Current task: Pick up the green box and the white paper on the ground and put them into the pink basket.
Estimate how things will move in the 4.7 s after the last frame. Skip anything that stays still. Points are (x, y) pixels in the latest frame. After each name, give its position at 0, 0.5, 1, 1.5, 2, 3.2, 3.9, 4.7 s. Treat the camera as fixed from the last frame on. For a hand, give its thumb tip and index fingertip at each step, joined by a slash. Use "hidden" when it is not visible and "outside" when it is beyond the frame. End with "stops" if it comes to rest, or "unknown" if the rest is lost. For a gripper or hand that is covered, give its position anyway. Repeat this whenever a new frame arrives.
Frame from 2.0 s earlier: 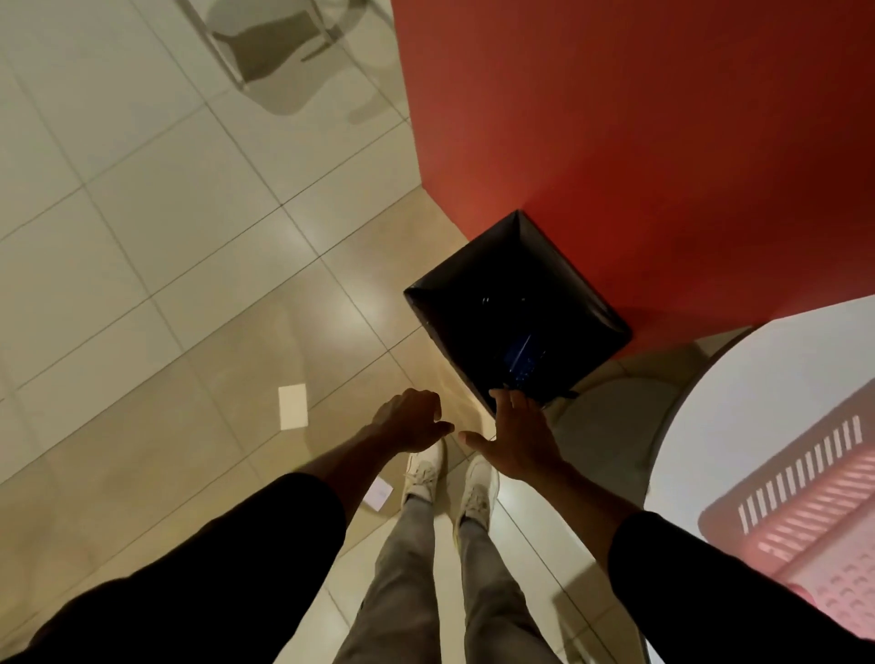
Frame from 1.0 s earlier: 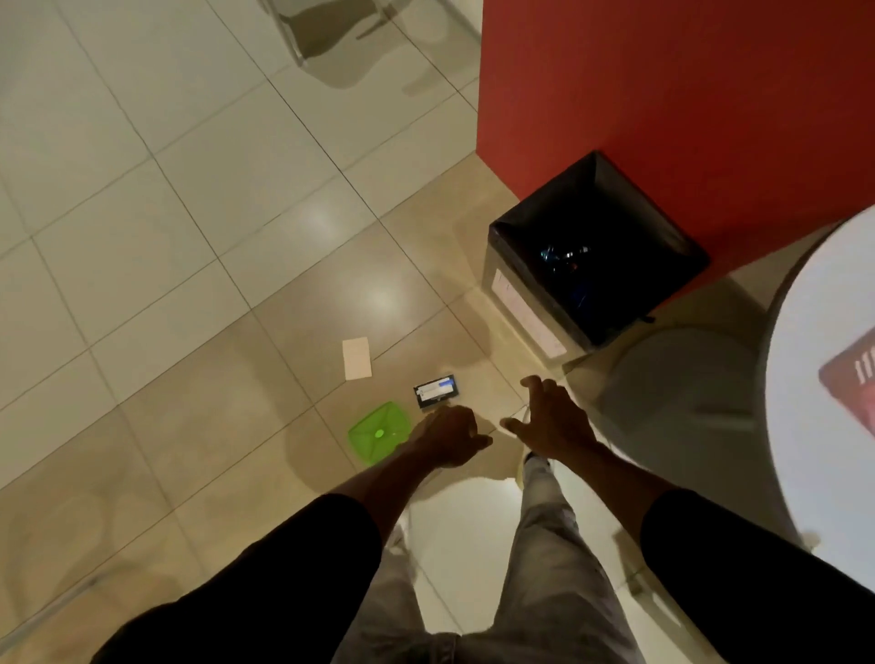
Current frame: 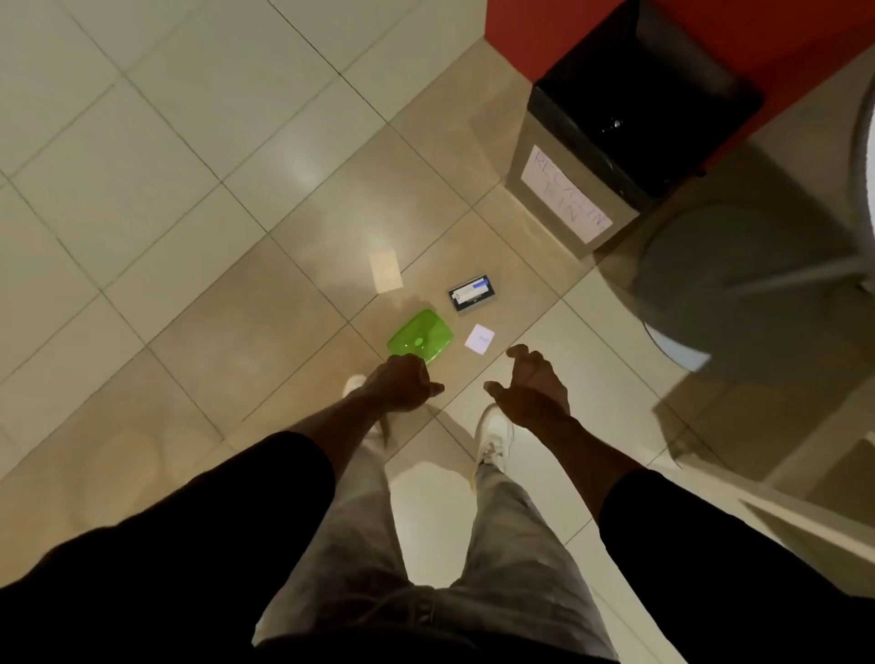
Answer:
green plastic box lid: (420, 338) (420, 338) (420, 338) (420, 338) (419, 339) (431, 318) (614, 287) outside
small white paper note: (479, 338) (479, 338) (479, 338) (479, 338) (478, 340) (497, 376) (672, 409) outside
left hand: (439, 391)/(419, 396) (377, 358)/(354, 357) (407, 337)/(389, 324) (420, 358)/(401, 326) (409, 348)/(398, 331) (408, 310)/(403, 307) (577, 270)/(578, 275) outside
right hand: (486, 386)/(510, 359) (436, 369)/(466, 361) (458, 347)/(476, 345) (467, 343)/(490, 348) (466, 342)/(486, 345) (510, 378)/(515, 387) (690, 414)/(686, 424) outside

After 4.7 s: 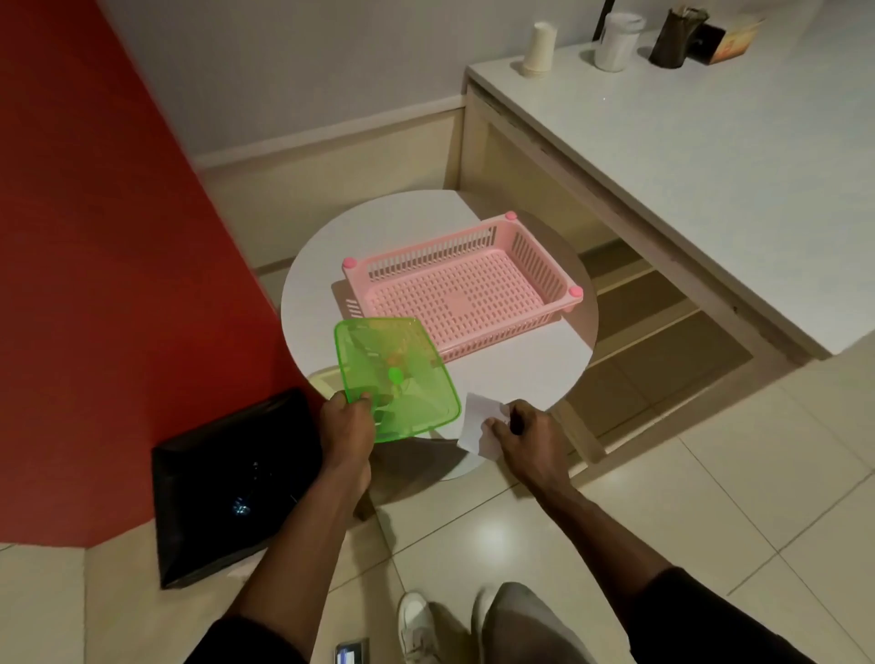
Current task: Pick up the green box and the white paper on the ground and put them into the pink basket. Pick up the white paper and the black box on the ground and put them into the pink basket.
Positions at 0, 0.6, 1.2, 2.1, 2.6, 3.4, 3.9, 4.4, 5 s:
green plastic box lid: (395, 376) (408, 277) (420, 307) (416, 313) (412, 316) (412, 316) (412, 316) hidden hidden
small white paper note: (483, 426) (495, 285) (475, 311) (467, 321) (468, 318) (468, 318) hidden hidden hidden
left hand: (368, 401)/(375, 392) (391, 302)/(393, 297) (407, 329)/(381, 315) (453, 336)/(430, 322) (457, 332)/(430, 317) (355, 508)/(341, 515) outside outside outside
right hand: (493, 420)/(504, 428) (499, 286)/(507, 291) (480, 311)/(484, 303) (475, 322)/(479, 294) (472, 316)/(477, 291) (392, 462)/(389, 440) outside outside outside

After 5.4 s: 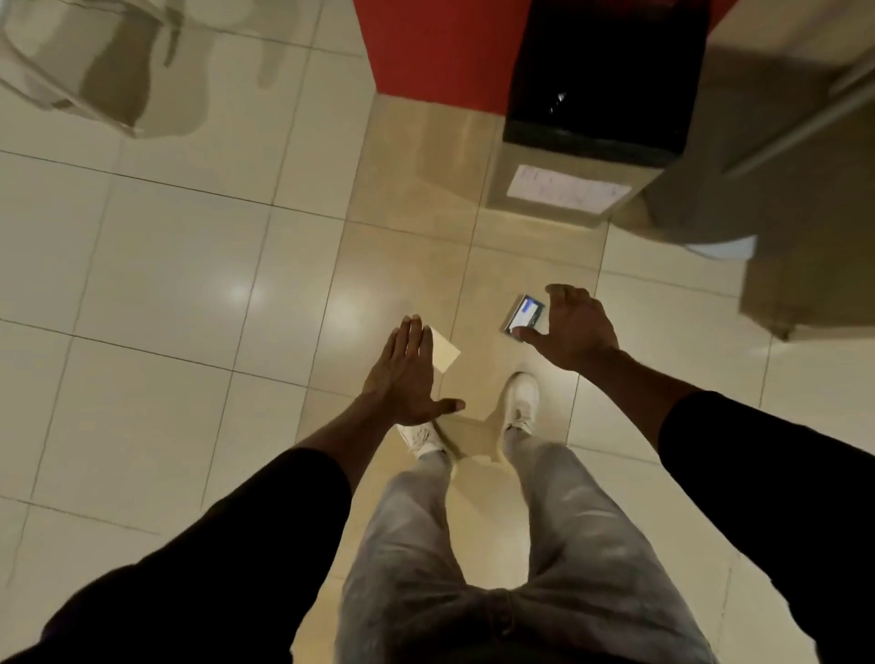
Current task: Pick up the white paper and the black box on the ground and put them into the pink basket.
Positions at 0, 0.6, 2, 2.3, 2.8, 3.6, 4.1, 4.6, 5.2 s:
cream rectangular paper card: (439, 349) (439, 349) (446, 349) (448, 351) (467, 338) (676, 294) outside outside outside
small black box with white and blue label: (522, 316) (522, 316) (510, 322) (512, 324) (528, 342) (812, 359) outside outside outside
left hand: (468, 401)/(421, 323) (438, 383)/(439, 342) (434, 357)/(437, 344) (447, 353)/(438, 345) (473, 349)/(461, 345) (698, 292)/(675, 267) outside outside outside
right hand: (517, 332)/(553, 294) (506, 348)/(532, 328) (503, 348)/(514, 308) (504, 355)/(518, 308) (510, 386)/(542, 317) (760, 423)/(851, 324) outside outside outside

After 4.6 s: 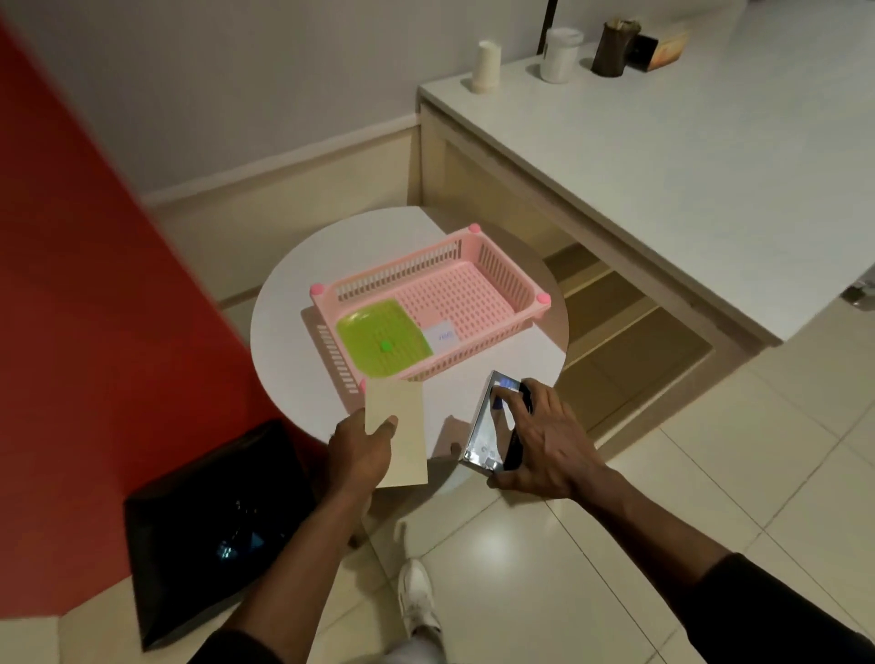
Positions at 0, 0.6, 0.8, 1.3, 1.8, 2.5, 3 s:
cream rectangular paper card: (396, 433) (413, 303) (415, 285) (439, 288) stops
small black box with white and blue label: (496, 424) (490, 285) (488, 279) (488, 290) (485, 299) (486, 299) (494, 293)
left hand: (391, 418)/(387, 415) (412, 295)/(398, 294) (411, 280)/(400, 281) (436, 288)/(424, 283) (444, 304)/(439, 286) (440, 311)/(429, 284) (442, 304)/(418, 287)
right hand: (481, 480)/(500, 390) (467, 311)/(500, 273) (465, 301)/(496, 269) (465, 304)/(498, 280) (463, 311)/(490, 295) (472, 313)/(487, 294) (468, 300)/(484, 289)

